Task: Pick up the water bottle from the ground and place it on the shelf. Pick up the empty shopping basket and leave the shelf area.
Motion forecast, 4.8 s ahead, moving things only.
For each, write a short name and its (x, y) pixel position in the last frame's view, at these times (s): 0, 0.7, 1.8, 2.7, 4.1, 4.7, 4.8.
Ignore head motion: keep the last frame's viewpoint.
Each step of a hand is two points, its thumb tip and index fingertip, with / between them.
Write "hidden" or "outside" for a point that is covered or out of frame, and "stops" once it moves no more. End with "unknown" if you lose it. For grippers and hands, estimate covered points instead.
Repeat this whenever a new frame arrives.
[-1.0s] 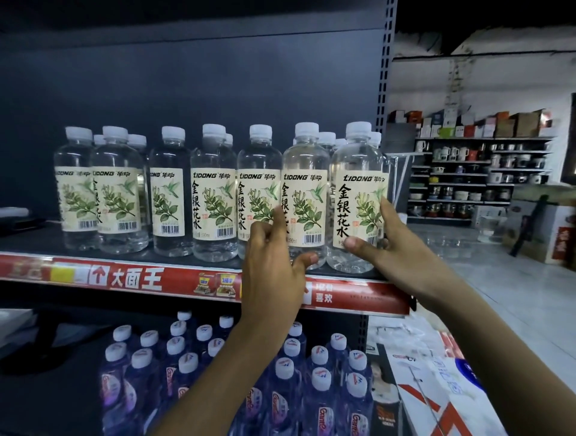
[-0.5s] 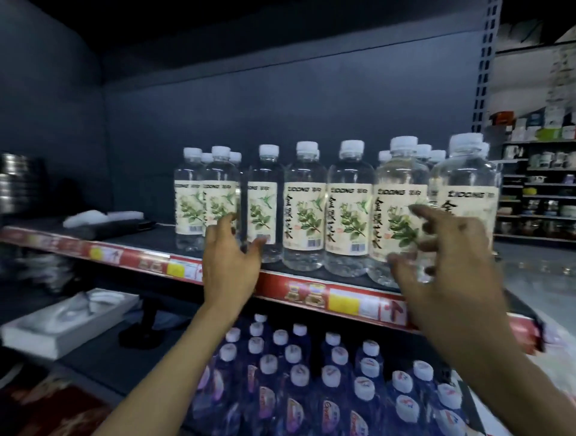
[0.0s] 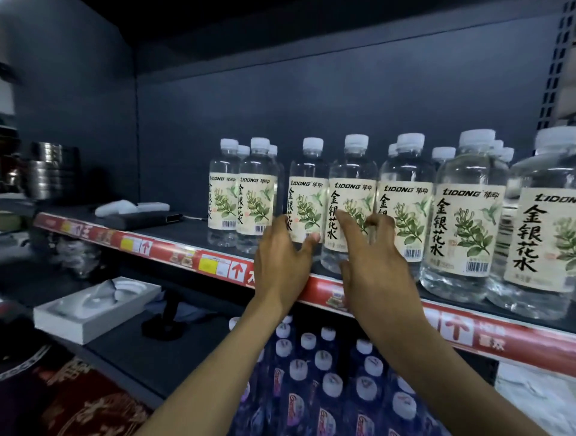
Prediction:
left hand: (318, 232)/(290, 216) outside/(11, 431) unknown
right hand: (354, 276)/(340, 208) outside/(149, 381) unknown

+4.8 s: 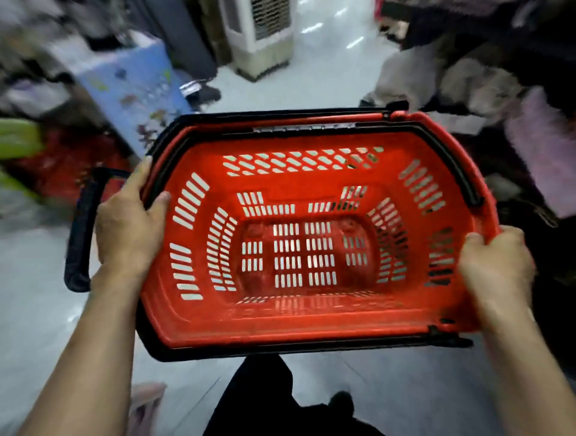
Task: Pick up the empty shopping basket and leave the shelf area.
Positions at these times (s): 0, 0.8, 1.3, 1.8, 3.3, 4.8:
red plastic shopping basket: (310, 238) (43, 149) outside outside outside outside
left hand: (170, 195)/(148, 160) outside outside outside outside outside
right hand: (477, 234)/(489, 235) (130, 88)/(142, 84) outside outside outside outside

